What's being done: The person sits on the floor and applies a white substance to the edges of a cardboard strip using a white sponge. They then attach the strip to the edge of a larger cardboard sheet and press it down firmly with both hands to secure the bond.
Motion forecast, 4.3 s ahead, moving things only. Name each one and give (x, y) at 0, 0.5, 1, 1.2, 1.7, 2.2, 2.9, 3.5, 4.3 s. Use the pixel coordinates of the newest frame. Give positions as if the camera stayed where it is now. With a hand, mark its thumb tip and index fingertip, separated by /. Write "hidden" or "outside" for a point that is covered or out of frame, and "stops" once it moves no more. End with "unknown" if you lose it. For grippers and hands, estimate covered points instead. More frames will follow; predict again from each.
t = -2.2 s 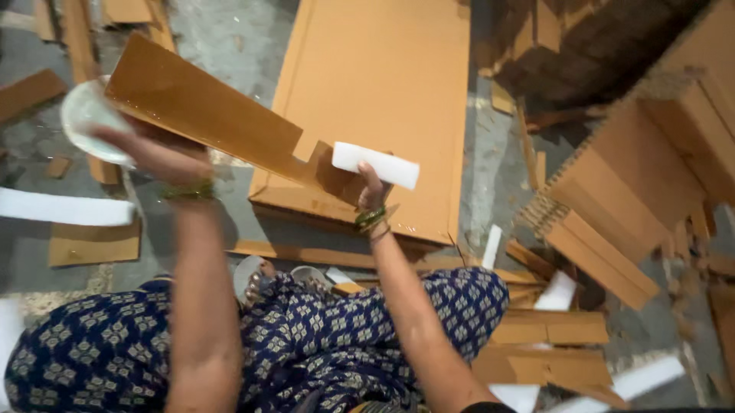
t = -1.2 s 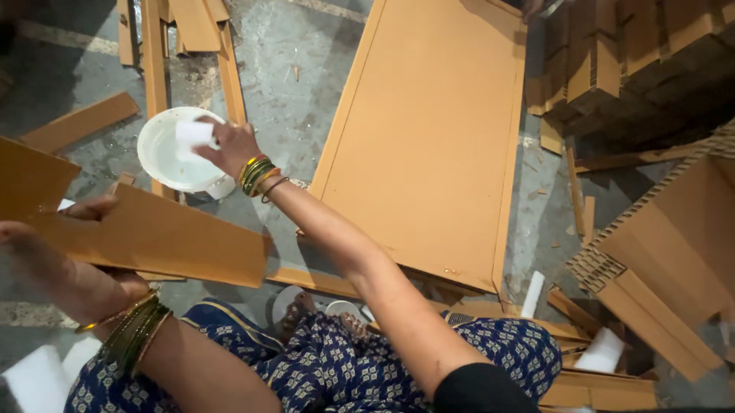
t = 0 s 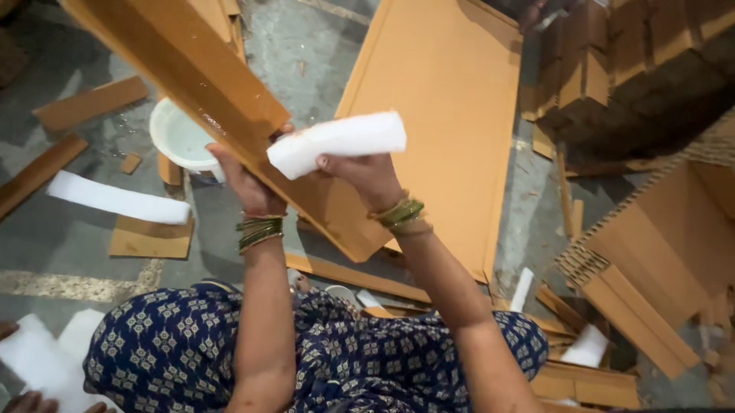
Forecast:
notched cardboard angle strip: (212, 98) (273, 97) (239, 96) (234, 95) (243, 89) (242, 92) (234, 109) (224, 97) (80, 100)
white foam sponge: (339, 141) (339, 165) (370, 243) (381, 224) (362, 176) (363, 165) (378, 236) (367, 232) (226, 132)
left hand: (205, 152)/(258, 118) (260, 151)/(300, 125) (238, 147)/(278, 115) (239, 152)/(273, 115) (263, 160)/(276, 120) (261, 163)/(279, 128) (240, 155)/(250, 126) (227, 150)/(243, 123) outside/(32, 65)
right hand: (323, 161)/(326, 132) (318, 177)/(325, 151) (364, 245)/(350, 226) (365, 221)/(371, 199) (351, 172)/(361, 155) (357, 155)/(370, 145) (364, 226)/(368, 209) (360, 227)/(348, 214) (220, 128)/(216, 115)

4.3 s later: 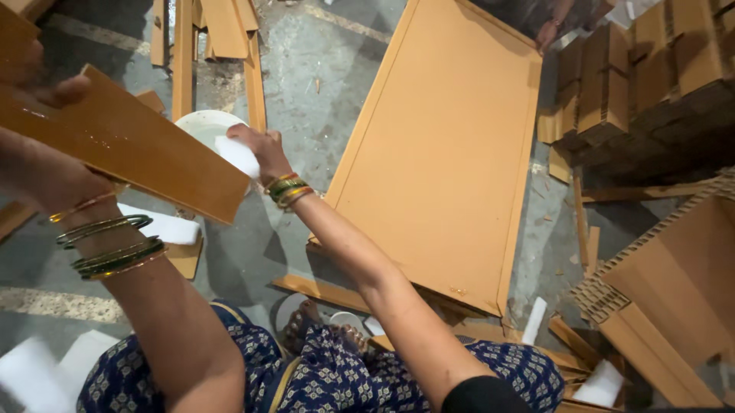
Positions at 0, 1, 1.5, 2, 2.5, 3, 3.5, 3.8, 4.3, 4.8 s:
notched cardboard angle strip: (92, 126) (85, 104) (242, 97) (332, 120) (311, 108) (323, 115) (311, 123) (296, 120) (337, 127) (294, 121)
white foam sponge: (238, 156) (246, 80) (342, 184) (397, 207) (396, 241) (374, 212) (412, 220) (407, 252) (403, 220) (399, 277)
left hand: outside/(45, 92) (47, 111)/(88, 94) (196, 85)/(236, 78) (295, 108)/(336, 109) (275, 109)/(312, 103) (291, 113)/(329, 114) (267, 115)/(304, 99) (246, 112)/(289, 101) (296, 120)/(330, 112) (246, 115)/(284, 99)
right hand: (232, 152)/(229, 139) (253, 85)/(229, 77) (320, 190)/(326, 166) (379, 205)/(385, 182) (378, 247)/(381, 225) (362, 218)/(361, 194) (394, 225)/(399, 205) (394, 245)/(392, 227) (392, 220)/(397, 199) (391, 266)/(385, 254)

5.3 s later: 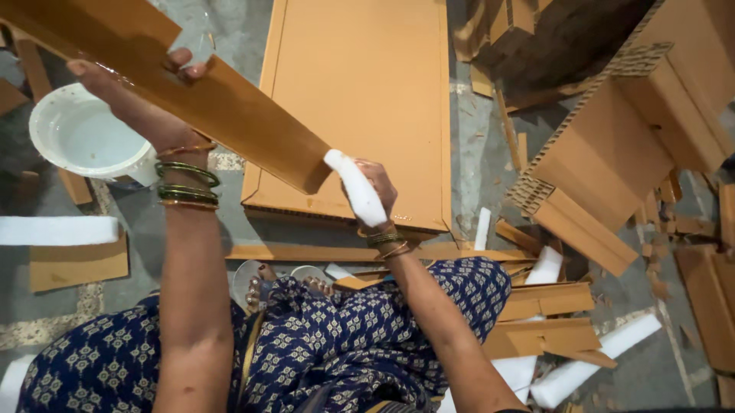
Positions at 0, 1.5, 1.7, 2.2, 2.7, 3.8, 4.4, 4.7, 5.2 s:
notched cardboard angle strip: (144, 60) outside outside outside outside (72, 47) (100, 52) (110, 51) (123, 60)
white foam sponge: (357, 187) (109, 168) (105, 161) (179, 75) (319, 123) (296, 105) (381, 140) (342, 187) (345, 195)
left hand: (67, 73)/(119, 34) outside outside outside outside/(6, 18) (41, 130)/(131, 54) (29, 118)/(78, 39) (12, 94)/(79, 25) (6, 94)/(15, 46)
right hand: (343, 179)/(354, 168) (117, 156)/(104, 138) (116, 145)/(117, 129) (185, 71)/(149, 73) (292, 139)/(301, 121) (270, 128)/(277, 111) (358, 146)/(365, 134) (331, 178)/(338, 161) (344, 179)/(348, 167)

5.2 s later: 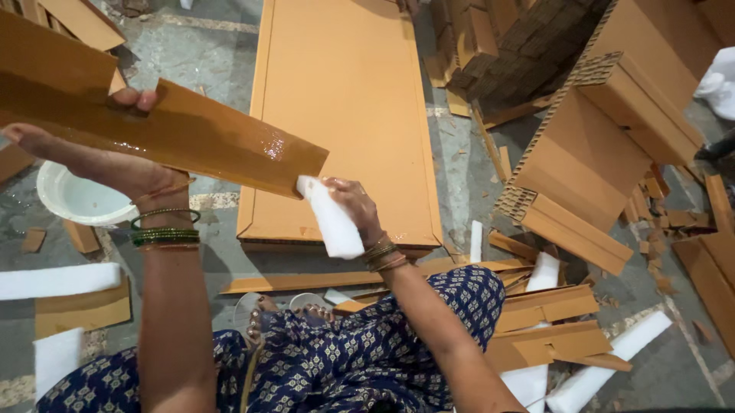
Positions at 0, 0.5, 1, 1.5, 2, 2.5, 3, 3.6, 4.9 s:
notched cardboard angle strip: (121, 115) (120, 109) (145, 92) (155, 96) (145, 109) (140, 107) (178, 86) (263, 119) (298, 117)
white foam sponge: (331, 217) (380, 173) (311, 152) (320, 177) (369, 221) (328, 221) (260, 193) (187, 23) outside
left hand: (21, 151)/(28, 112) (47, 138)/(78, 89) (110, 135)/(156, 97) (93, 113)/(154, 89) (71, 120)/(128, 93) (63, 135)/(119, 97) (163, 134)/(215, 110) (250, 144)/(266, 140) (289, 158)/(303, 170)
right hand: (329, 202)/(331, 190) (363, 165)/(380, 157) (291, 146)/(306, 136) (323, 173)/(316, 160) (371, 232)/(355, 204) (333, 230)/(320, 213) (272, 191)/(267, 167) (195, 33)/outside (322, 1)/outside

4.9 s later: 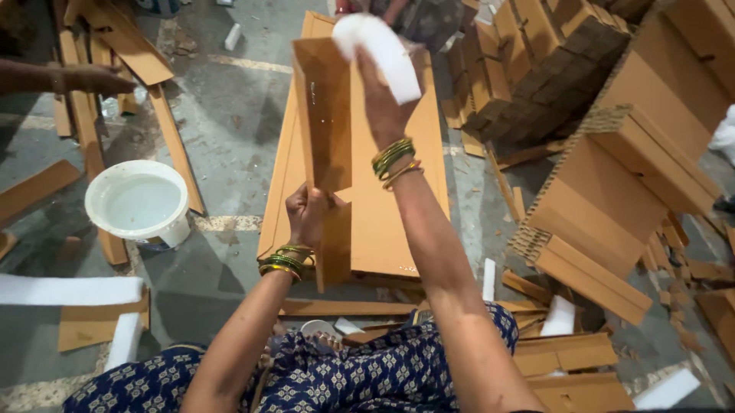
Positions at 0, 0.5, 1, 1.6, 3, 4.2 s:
notched cardboard angle strip: (327, 149) (303, 152) (250, 122) (8, 213) (317, 182) (357, 296)
white foam sponge: (379, 55) (329, 131) (373, 44) (209, 261) (183, 292) (183, 292)
left hand: (317, 185)/(328, 197) (291, 178)/(304, 193) (234, 159)/(242, 165) outside (307, 192)/(333, 180) (242, 275)/(236, 281)
right hand: (360, 53)/(383, 42) (328, 63)/(348, 49) (349, 68)/(364, 62) (214, 265)/(221, 264) (482, 291)/(459, 258) (476, 292)/(462, 294)

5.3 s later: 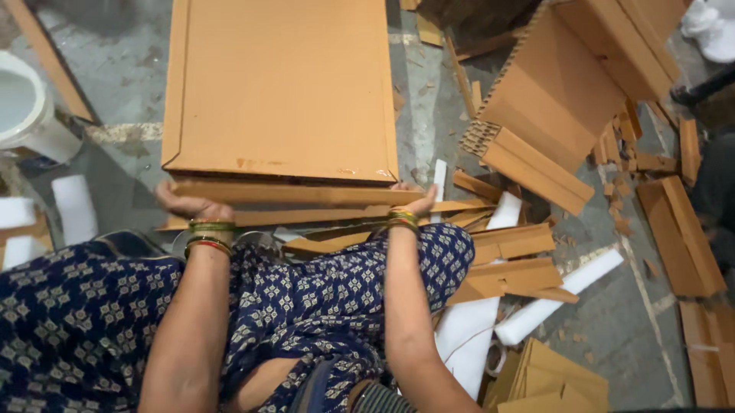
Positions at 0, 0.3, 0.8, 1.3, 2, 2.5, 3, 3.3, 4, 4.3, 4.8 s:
notched cardboard angle strip: (296, 195) (280, 152) (267, 138) (239, 108) (230, 109) (228, 112) (232, 107) (222, 105) (235, 98) (239, 104) (223, 96)
left hand: (158, 179)/(171, 174) (104, 138)/(140, 110) (66, 128)/(114, 83) (188, 105)/(158, 47) (219, 117)/(187, 53) (217, 107)/(186, 61) (151, 87)/(153, 34) (99, 93)/(109, 28) (124, 86)/(123, 73) (140, 84)/(134, 74) (184, 96)/(182, 73)
right hand: (441, 186)/(426, 183) (458, 172)/(432, 142) (438, 163)/(412, 139) (422, 147)/(423, 150) (247, 151)/(237, 46) (240, 151)/(231, 47) (251, 147)/(247, 37) (207, 150)/(209, 44) (205, 125)/(207, 51) (212, 131)/(220, 64) (237, 157)/(255, 54)

